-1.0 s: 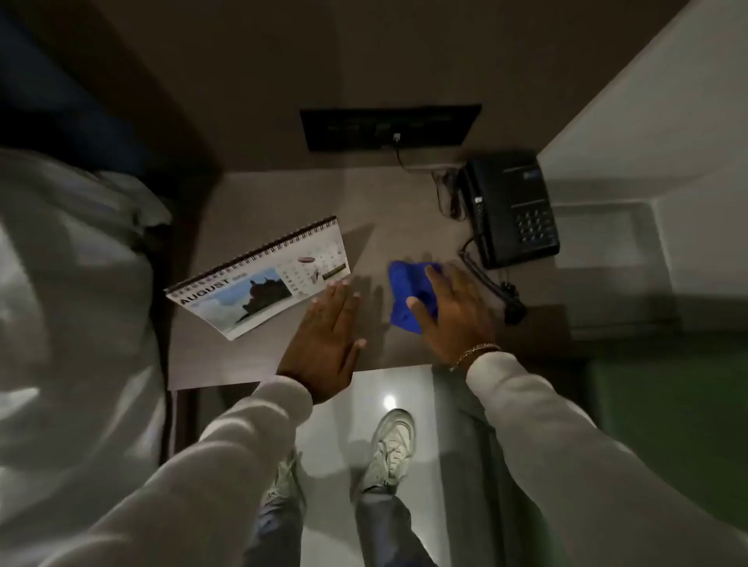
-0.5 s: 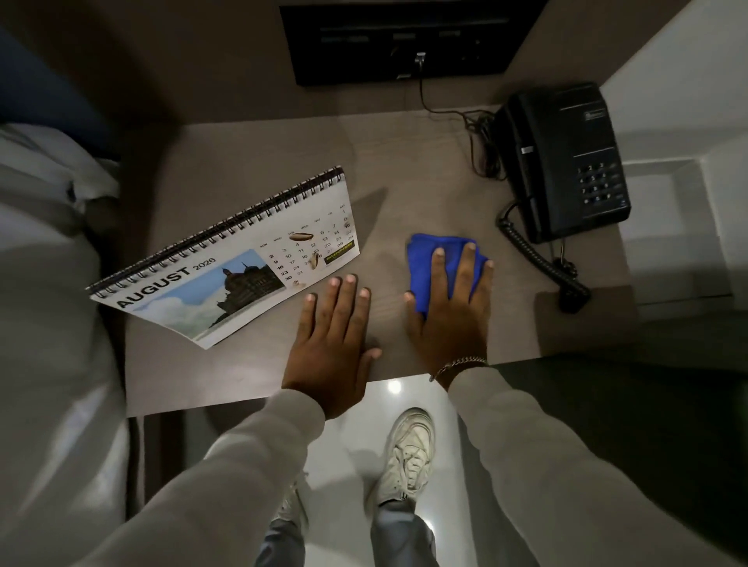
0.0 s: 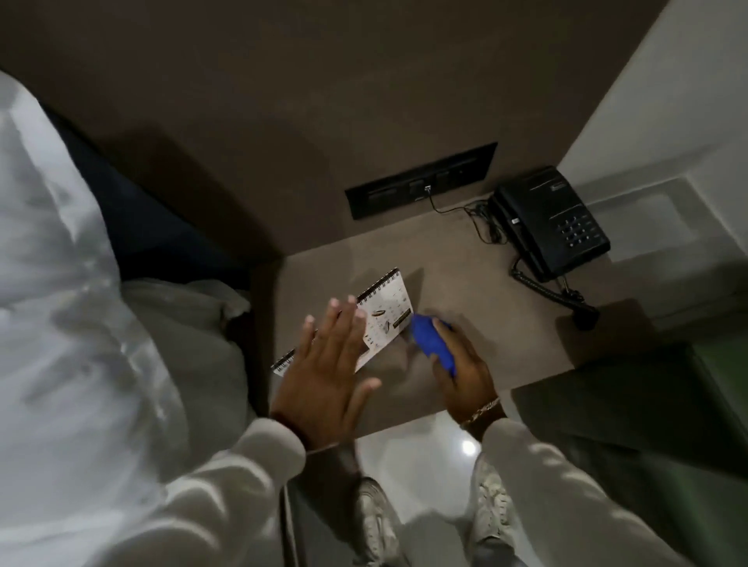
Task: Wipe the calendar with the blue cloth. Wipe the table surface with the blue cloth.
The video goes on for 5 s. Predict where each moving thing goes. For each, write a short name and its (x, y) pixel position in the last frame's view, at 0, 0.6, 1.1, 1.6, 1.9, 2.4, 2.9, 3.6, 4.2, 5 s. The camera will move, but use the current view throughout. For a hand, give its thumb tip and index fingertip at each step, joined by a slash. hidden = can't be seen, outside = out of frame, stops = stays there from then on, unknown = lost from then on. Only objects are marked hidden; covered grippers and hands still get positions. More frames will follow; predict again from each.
blue cloth: (434, 343) (372, 356) (376, 331) (384, 323) (373, 325) (370, 329) (367, 341) (322, 401) (500, 313) (514, 316)
left hand: (378, 376)/(360, 313) (359, 359)/(365, 292) (359, 358)/(367, 296) (358, 356)/(362, 295) (360, 358)/(366, 297) (360, 359)/(366, 298) (359, 357)/(364, 297) (359, 357)/(364, 296) (390, 351)/(377, 291) (407, 405)/(368, 377)
right hand: (434, 357)/(436, 324) (364, 366)/(387, 340) (368, 336)/(394, 313) (381, 326)/(403, 305) (361, 328)/(389, 306) (362, 332)/(385, 310) (359, 342)/(381, 322) (324, 389)/(337, 366) (489, 331)/(493, 298) (450, 329)/(467, 279)

